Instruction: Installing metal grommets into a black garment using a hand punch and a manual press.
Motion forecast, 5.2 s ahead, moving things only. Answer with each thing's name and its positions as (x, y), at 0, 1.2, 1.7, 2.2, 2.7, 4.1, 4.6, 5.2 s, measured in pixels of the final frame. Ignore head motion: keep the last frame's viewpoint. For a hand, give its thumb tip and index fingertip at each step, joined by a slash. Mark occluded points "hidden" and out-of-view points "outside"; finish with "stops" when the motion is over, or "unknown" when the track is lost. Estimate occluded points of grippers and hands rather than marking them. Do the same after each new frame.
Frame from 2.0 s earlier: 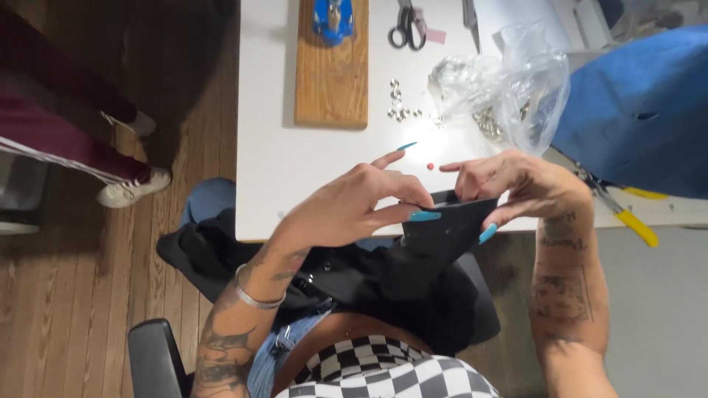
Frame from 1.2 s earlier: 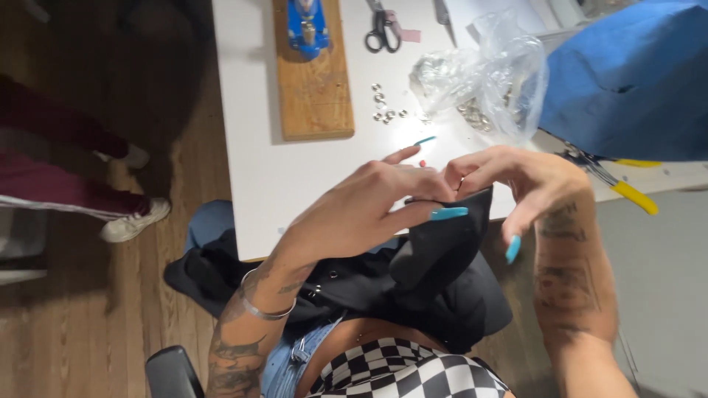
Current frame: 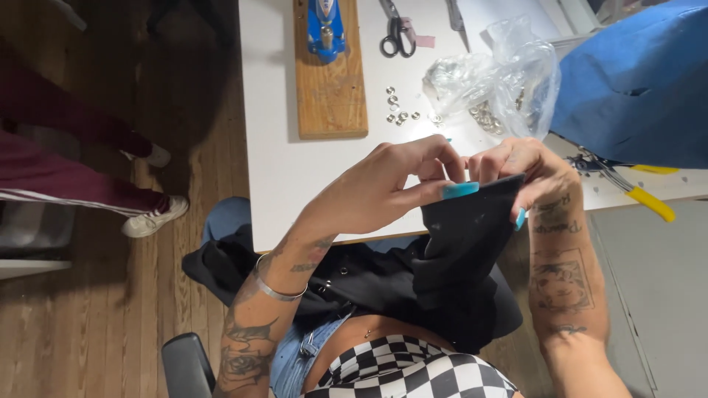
black garment: (398, 276) (346, 275) (336, 249) (333, 263) (345, 269) (365, 265) (318, 266) (142, 186)
yellow-handled rotary punch pliers: (622, 177) (622, 177) (622, 177) (622, 177) (622, 177) (622, 177) (557, 233) (467, 311)
left hand: (456, 188)/(456, 185) (337, 226)/(348, 227) (334, 203)/(344, 208) (349, 196)/(358, 205) (308, 217)/(326, 218) (287, 225)/(310, 213) (172, 136)/(186, 129) (363, 280)/(365, 261)
right hand: (515, 218)/(518, 200) (371, 233)/(378, 229) (368, 210)/(379, 205) (375, 226)/(374, 217) (361, 232)/(367, 227) unknown

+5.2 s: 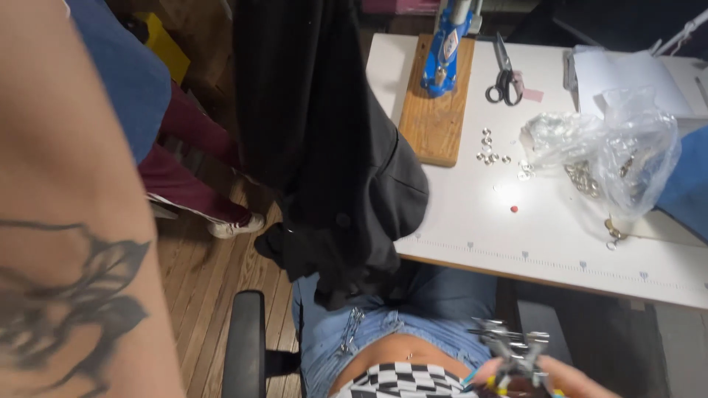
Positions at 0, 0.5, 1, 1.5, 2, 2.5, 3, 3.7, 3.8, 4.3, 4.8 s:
black garment: (326, 144) (295, 126) (340, 109) (409, 84) (413, 159) (404, 151) (407, 156) (403, 162) (403, 161) (403, 167) (392, 173)
yellow-handled rotary punch pliers: (515, 365) (475, 317) (342, 277) (463, 141) (564, 202) (471, 339) (473, 373) (444, 305) (446, 302) stops
left hand: (446, 243)/(449, 235) (429, 382)/(431, 380) unknown
right hand: (509, 359)/(488, 346) (497, 344)/(475, 329) (383, 295)/(356, 273) (448, 127)/(457, 142) (561, 241)/(595, 169) (463, 365)/(452, 365) outside/(458, 389) (432, 339)/(422, 318) (433, 334)/(423, 315) (439, 330)/(433, 304) (429, 328)/(432, 324)

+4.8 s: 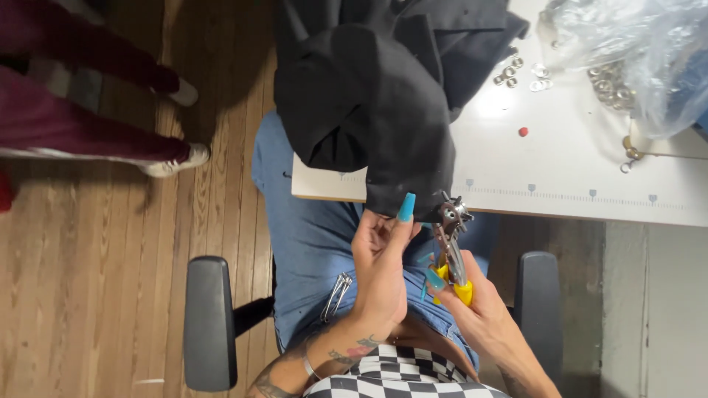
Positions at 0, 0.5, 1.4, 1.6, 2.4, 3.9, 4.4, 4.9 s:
black garment: (382, 88) (376, 94) (375, 101) (378, 103) (382, 99) (375, 101) stops
yellow-handled rotary punch pliers: (451, 249) (446, 255) (435, 265) (432, 265) (439, 259) stops
left hand: (407, 215)/(401, 206) (415, 220)/(407, 231) (409, 228)/(403, 228) (393, 220)/(397, 260) (409, 229)/(388, 210) (403, 217)/(410, 230) (401, 229)/(404, 227) (400, 235)/(378, 222)
right hand: (435, 285)/(436, 278) (433, 288)/(425, 269) (426, 295)/(429, 270) (418, 299)/(413, 276) (424, 286)/(419, 276) (415, 289)/(410, 278) (418, 285)/(411, 286) (420, 286)/(415, 280)

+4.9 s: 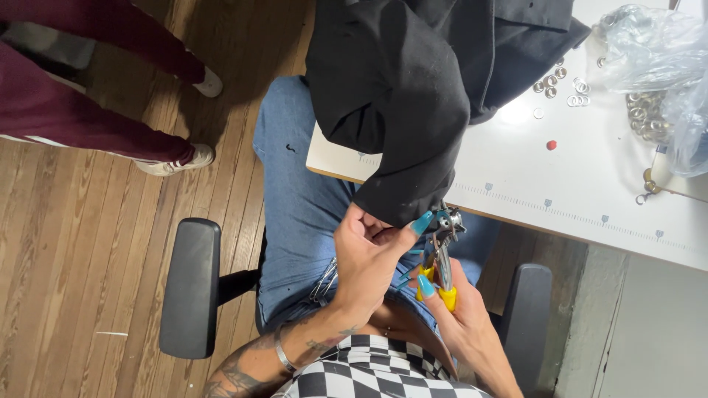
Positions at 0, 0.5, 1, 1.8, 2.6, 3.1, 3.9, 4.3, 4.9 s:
yellow-handled rotary punch pliers: (440, 258) (443, 254) (440, 254) (442, 252) (441, 257) (455, 259) (448, 270) (448, 276) (444, 280)
left hand: (416, 227)/(394, 210) (425, 224)/(403, 201) (419, 224)/(403, 199) (422, 224)/(404, 201) (469, 269)/(464, 271) (478, 243)/(472, 273) (483, 310)/(464, 308) (481, 295)/(477, 296) (409, 229)/(407, 278)
right hand: (424, 282)/(417, 275) (429, 281)/(421, 268) (428, 287)/(414, 264) (428, 284)/(413, 271) (418, 292)/(425, 252) (423, 301)/(420, 308) (410, 314)/(401, 304) (408, 322)/(406, 317) (429, 307)/(426, 309)

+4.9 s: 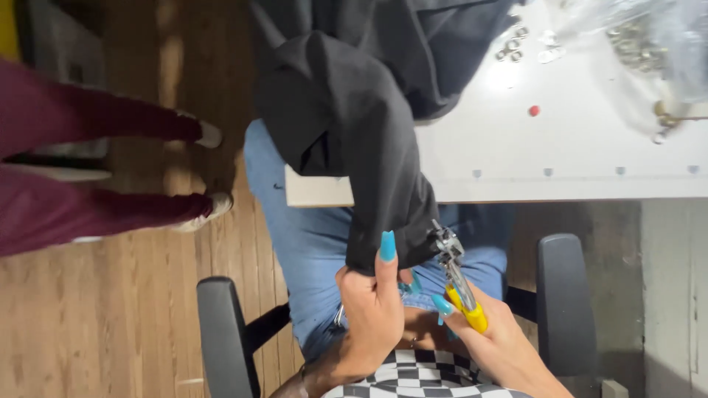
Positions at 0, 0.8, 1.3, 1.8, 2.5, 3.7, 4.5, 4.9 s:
black garment: (371, 94) (359, 86) (359, 89) (368, 89) (359, 92) (349, 104) (349, 100) (353, 99)
yellow-handled rotary punch pliers: (457, 279) (454, 271) (442, 281) (454, 266) (443, 269) (449, 257) (447, 261) (439, 271)
left hand: (387, 248)/(405, 293) (358, 243)/(385, 234) (399, 237)/(391, 271) (384, 235)/(385, 248) (391, 242)/(400, 251) (396, 244)/(408, 252) (398, 245)/(410, 258) (399, 256)/(409, 261)
right hand: (446, 311)/(445, 312) (432, 315)/(415, 300) (435, 311)/(430, 313) (442, 303)/(434, 305) (436, 303)/(437, 308) (440, 294)/(438, 288) (417, 307)/(427, 302) (410, 319)/(415, 318)

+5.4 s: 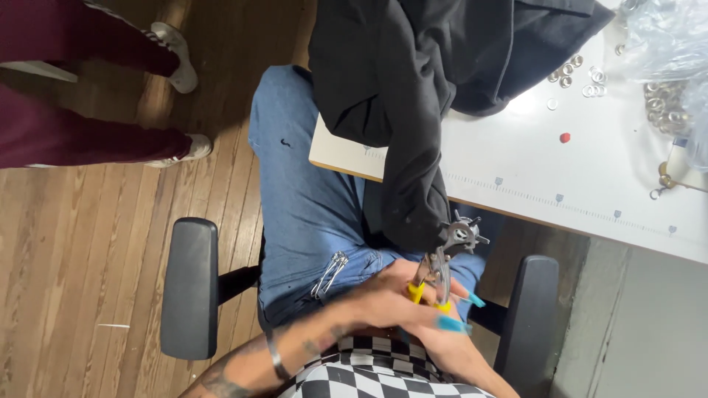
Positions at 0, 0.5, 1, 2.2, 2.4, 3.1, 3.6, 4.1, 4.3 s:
yellow-handled rotary punch pliers: (438, 271) (438, 289) (421, 264) (434, 286) (437, 283) (436, 274) (432, 276) (431, 273) (435, 268)
left hand: (444, 313)/(454, 310) (453, 335)/(458, 337) (460, 288)/(448, 301) (431, 275)/(446, 266) (379, 242)/(411, 259) (371, 248)/(395, 239) (354, 242)/(377, 228) (398, 241)/(398, 278) (402, 248)/(387, 300)
right hand: (397, 317)/(396, 313) (402, 336)/(399, 295) (395, 330)/(381, 313) (406, 328)/(414, 333) (416, 314)/(420, 324) (419, 316)/(396, 297) (418, 308)/(403, 288) (422, 299)/(429, 319) (428, 300)/(435, 314)

